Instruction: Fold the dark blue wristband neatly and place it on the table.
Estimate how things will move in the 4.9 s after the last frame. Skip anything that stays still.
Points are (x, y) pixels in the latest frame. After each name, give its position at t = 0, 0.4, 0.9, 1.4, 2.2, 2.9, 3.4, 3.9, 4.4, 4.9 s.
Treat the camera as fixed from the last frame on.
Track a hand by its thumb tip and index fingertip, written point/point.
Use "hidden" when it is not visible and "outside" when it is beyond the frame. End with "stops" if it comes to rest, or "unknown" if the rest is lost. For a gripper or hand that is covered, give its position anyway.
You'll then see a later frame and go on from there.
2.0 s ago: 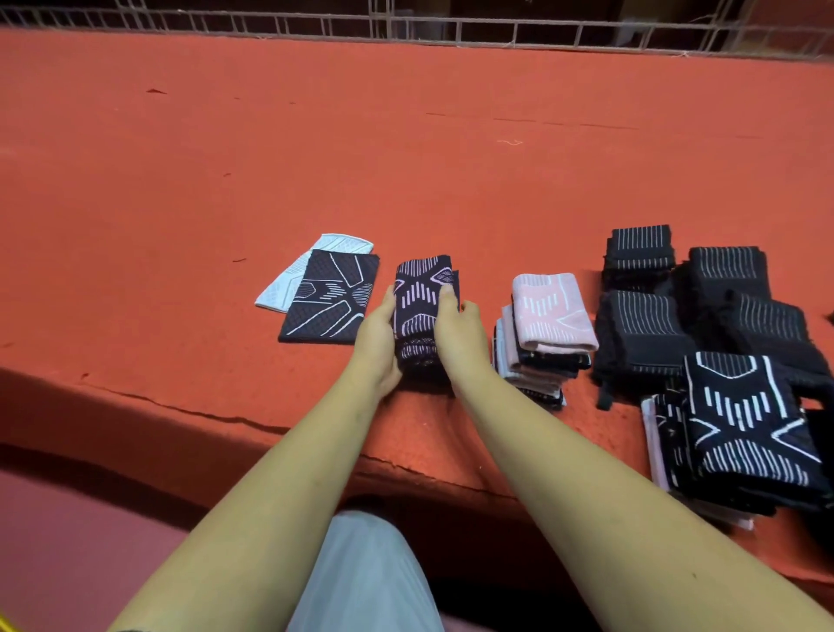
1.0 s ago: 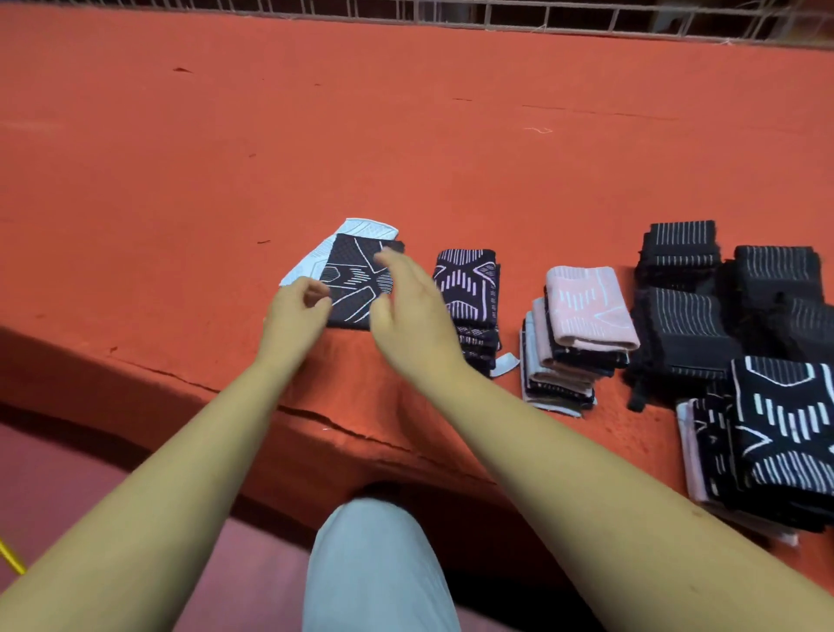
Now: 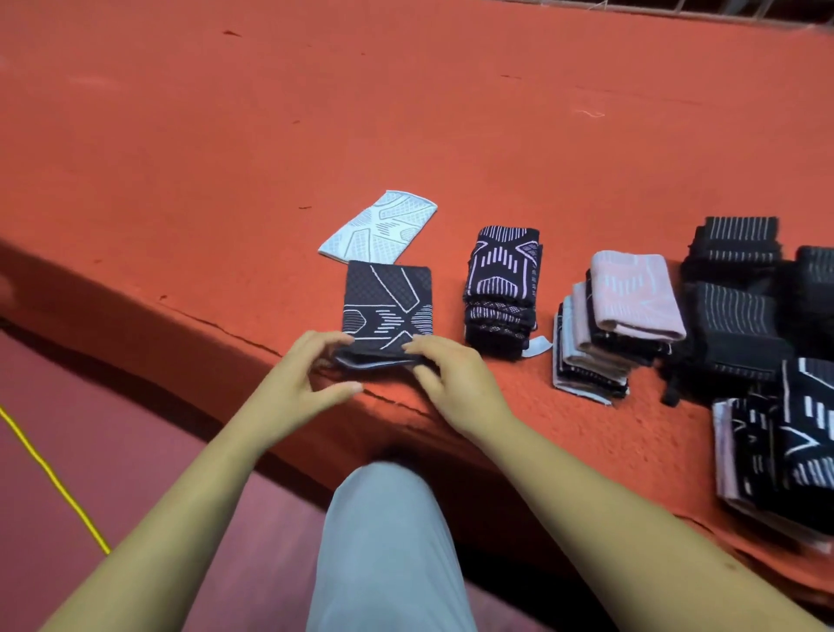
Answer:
black wristband with white geometric pattern: (386, 319) (387, 346) (390, 354) (392, 352) (404, 385) (401, 369) (423, 357) (584, 301) (642, 266) (638, 275)
left hand: (362, 388)/(361, 348) (354, 373)/(373, 376) (360, 360)/(340, 360) (372, 363)/(356, 361) (367, 393)/(366, 389) (370, 348)/(344, 354) (413, 330)/(398, 325) (576, 246)/(557, 237) (617, 268)/(600, 255) (577, 242)/(570, 240)
right hand: (419, 367)/(408, 353) (420, 376)/(413, 377) (428, 373)/(429, 372) (405, 385)/(421, 361) (449, 388)/(438, 387) (439, 362)/(453, 358) (452, 368)/(473, 351) (611, 284)/(616, 329) (681, 271)/(692, 265) (690, 239)/(694, 224)

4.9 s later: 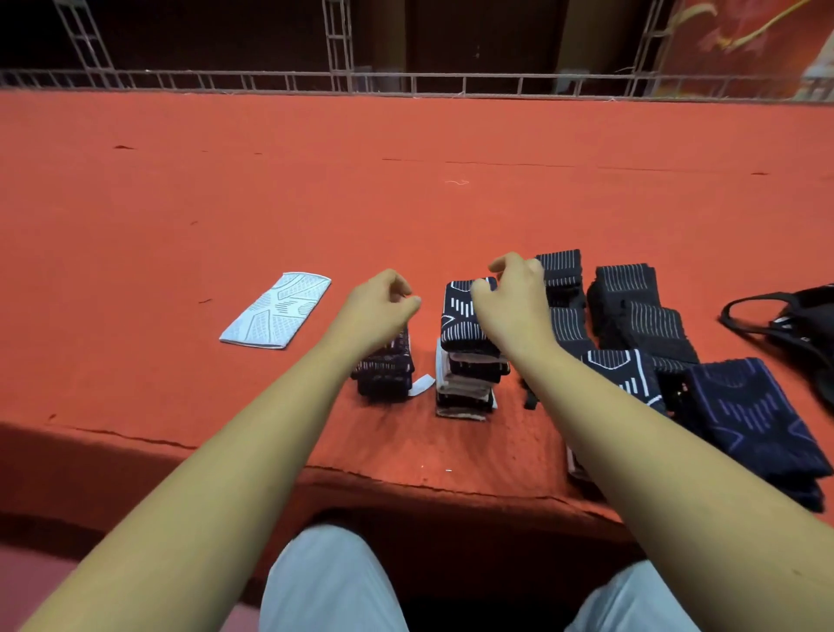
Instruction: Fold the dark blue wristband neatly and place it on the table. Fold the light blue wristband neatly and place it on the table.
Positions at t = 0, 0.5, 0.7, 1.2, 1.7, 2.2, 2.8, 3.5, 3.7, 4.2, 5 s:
light blue wristband: (278, 310) (278, 310) (278, 310) (276, 308) (270, 334) (263, 409) (268, 408) (266, 407) (266, 406) (276, 425) (276, 413)
left hand: (414, 297)/(410, 296) (224, 354)/(225, 348) (222, 355)/(216, 336) (228, 341)/(233, 334) (221, 360)/(234, 355) (217, 414)/(219, 413) (228, 414)/(219, 413) (248, 452)/(246, 431) (240, 461)/(242, 426) (235, 428)/(238, 429) (238, 405)/(218, 420)
right hand: (485, 282)/(490, 270) (292, 329)/(298, 313) (288, 345)/(294, 329) (289, 341)/(284, 342) (296, 355)/(291, 356) (303, 396)/(297, 404) (299, 411)/(294, 412) (288, 445)/(283, 418) (293, 430)/(285, 416) (302, 404)/(308, 408) (304, 407)/(300, 405)

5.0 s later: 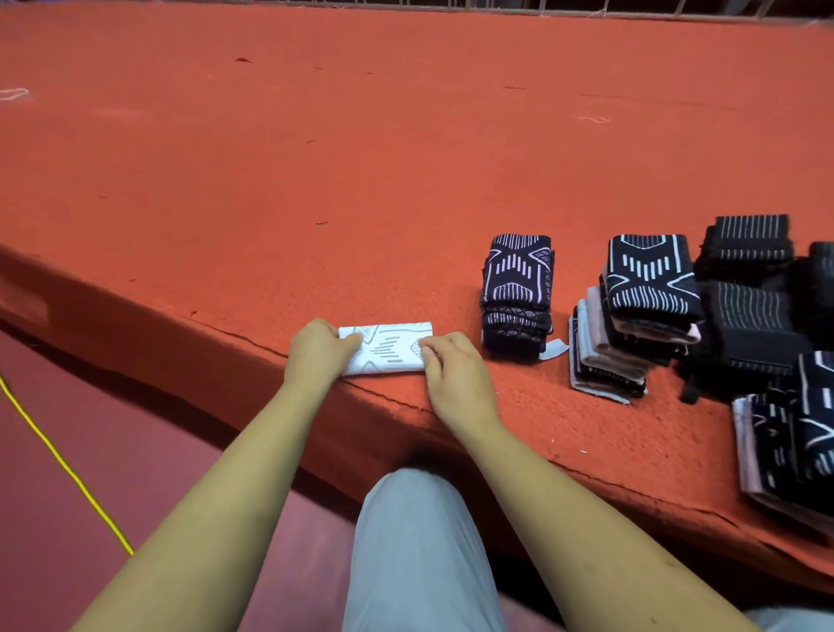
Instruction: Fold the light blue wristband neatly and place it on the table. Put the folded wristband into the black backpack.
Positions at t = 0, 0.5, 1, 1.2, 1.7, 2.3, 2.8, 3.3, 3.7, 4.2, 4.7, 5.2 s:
light blue wristband: (386, 348) (383, 335) (478, 248) (511, 235) (521, 256) (516, 256) (525, 258) stops
left hand: (358, 334)/(337, 345) (386, 306)/(360, 307) (464, 231)/(455, 227) (494, 230)/(478, 211) (503, 249)/(502, 243) (480, 206)/(483, 229) (752, 126)/(701, 152) (821, 154)/(790, 173) outside/(826, 173) outside outside/(815, 337) outside
right hand: (427, 349)/(420, 346) (427, 343)/(423, 328) (507, 238)/(496, 262) (555, 238)/(565, 228) (551, 270)/(559, 260) (550, 239)/(565, 228) outside outside outside outside outside outside

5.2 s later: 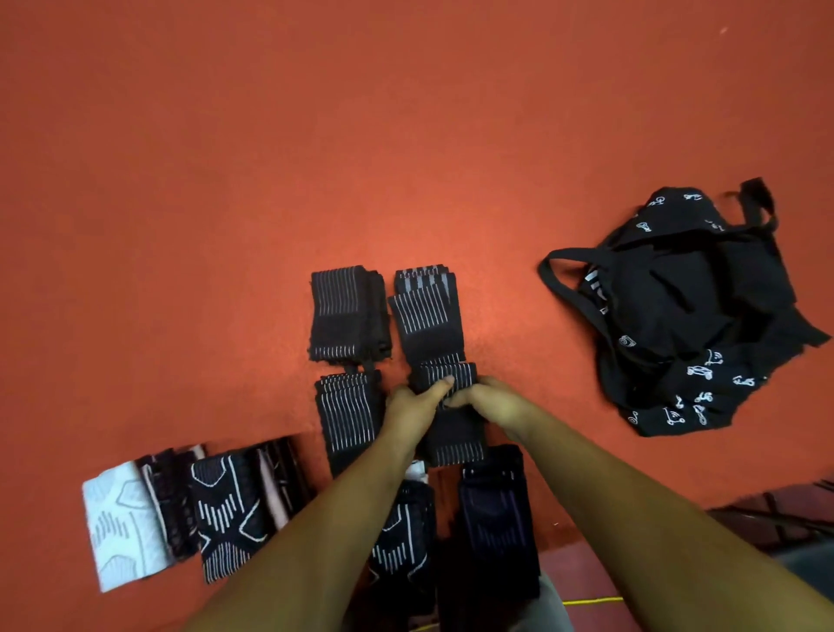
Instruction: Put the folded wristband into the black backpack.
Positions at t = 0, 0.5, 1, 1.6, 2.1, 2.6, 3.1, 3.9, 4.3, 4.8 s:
stack of black striped wristbands: (450, 413) (476, 417) (582, 413) (734, 378) (777, 365) (806, 425) (760, 411) (753, 351) (697, 387) (705, 411)
black bag with white prints: (695, 313) (695, 313) (695, 313) (705, 307) (692, 336) (722, 361) (703, 364) (703, 368) (738, 373) (679, 373)
left hand: (454, 375)/(442, 382) (482, 383)/(446, 366) (584, 364)/(563, 351) (658, 282)/(602, 296) (642, 366)/(610, 351) (662, 386)/(593, 362) (643, 367)/(641, 366) (621, 411)/(627, 389) (657, 307)/(641, 333) (604, 339)/(609, 349)
right hand: (453, 405)/(440, 397) (471, 407)/(465, 385) (599, 372)/(578, 358) (731, 359)/(714, 366) (769, 352)/(766, 353) (801, 414)/(801, 405) (753, 399)/(759, 394) (752, 340)/(745, 331) (692, 378)/(685, 382) (697, 398)/(691, 397)

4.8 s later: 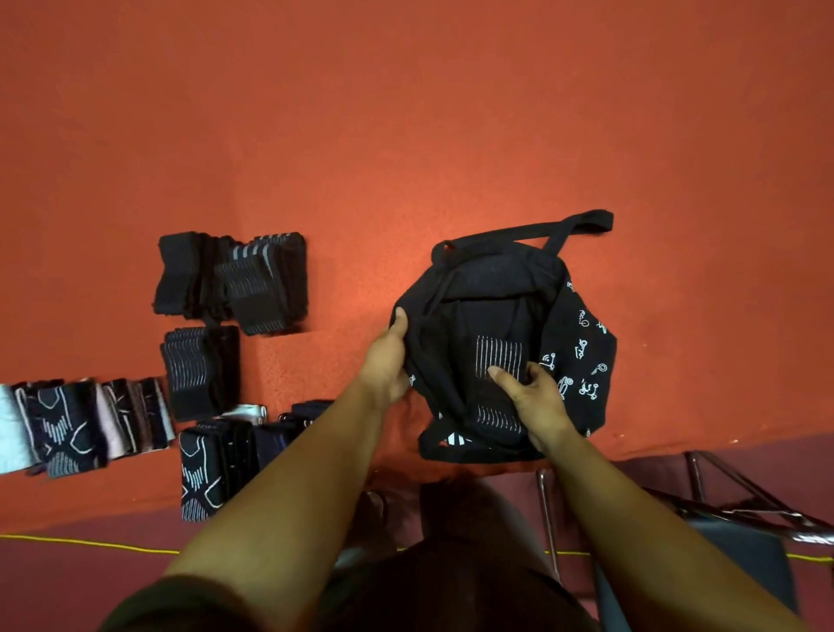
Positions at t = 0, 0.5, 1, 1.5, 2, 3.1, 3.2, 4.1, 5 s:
stack of black striped wristbands: (498, 383) (516, 324) (436, 316) (428, 319) stops
stack of black striped wristbands: (199, 371) (199, 371) (199, 371) (199, 371) (199, 371) (139, 369) (120, 373) (484, 323) (486, 317)
black bag with white prints: (502, 347) (511, 305) (480, 317) stops
left hand: (406, 310)/(428, 320) (427, 240)/(436, 259) (346, 267)/(355, 279) (366, 284)/(356, 283) (184, 347)/(186, 350) (118, 343)/(123, 352) (97, 345)/(108, 354) (440, 335)/(434, 294) (439, 327)/(437, 294)
right hand: (490, 370)/(495, 369) (512, 310)/(519, 303) (432, 304)/(454, 288) (432, 309)/(470, 296) (293, 349)/(299, 333) (145, 363)/(145, 350) (121, 362)/(128, 348) (488, 312)/(499, 305) (493, 304)/(518, 290)

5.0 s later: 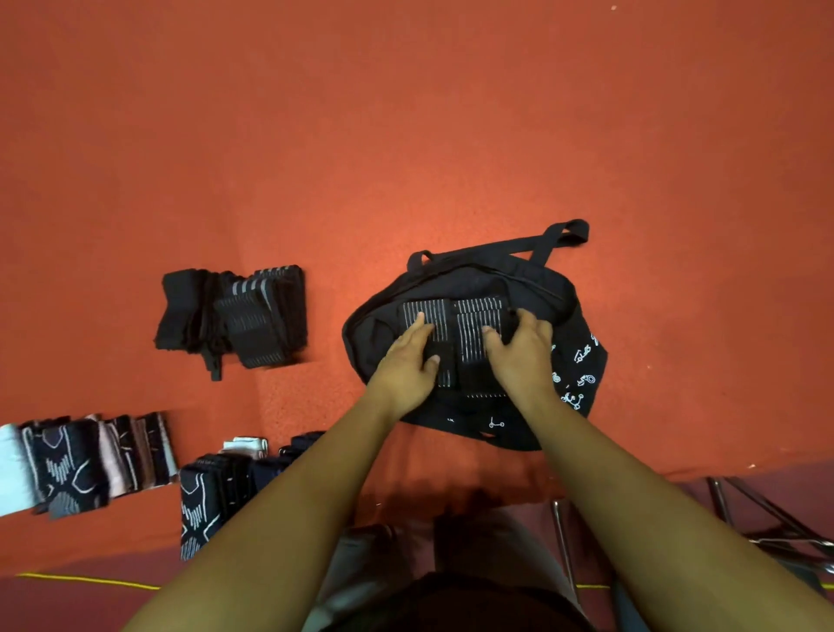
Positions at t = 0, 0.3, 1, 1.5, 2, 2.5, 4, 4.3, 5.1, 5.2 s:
stack of black wristbands with gray stripes: (263, 317) (263, 317) (270, 307) (262, 334) (423, 381) (484, 356) (546, 349) (547, 353) (560, 353) (560, 353)
left hand: (434, 355)/(431, 322) (269, 343)/(269, 326) (254, 303)/(254, 306) (235, 302)/(266, 312) (416, 341)/(410, 343) (494, 323)/(469, 328) (481, 361)/(488, 317) (538, 350)/(535, 310) (584, 383)/(572, 315) (584, 380)/(570, 314)
right hand: (487, 330)/(513, 316) (339, 298)/(349, 278) (261, 295)/(266, 306) (240, 315)/(269, 315) (421, 353)/(409, 346) (542, 368)/(572, 363) (538, 334)/(540, 323) (538, 330)/(538, 323) (587, 406)/(587, 411) (594, 403)/(603, 408)

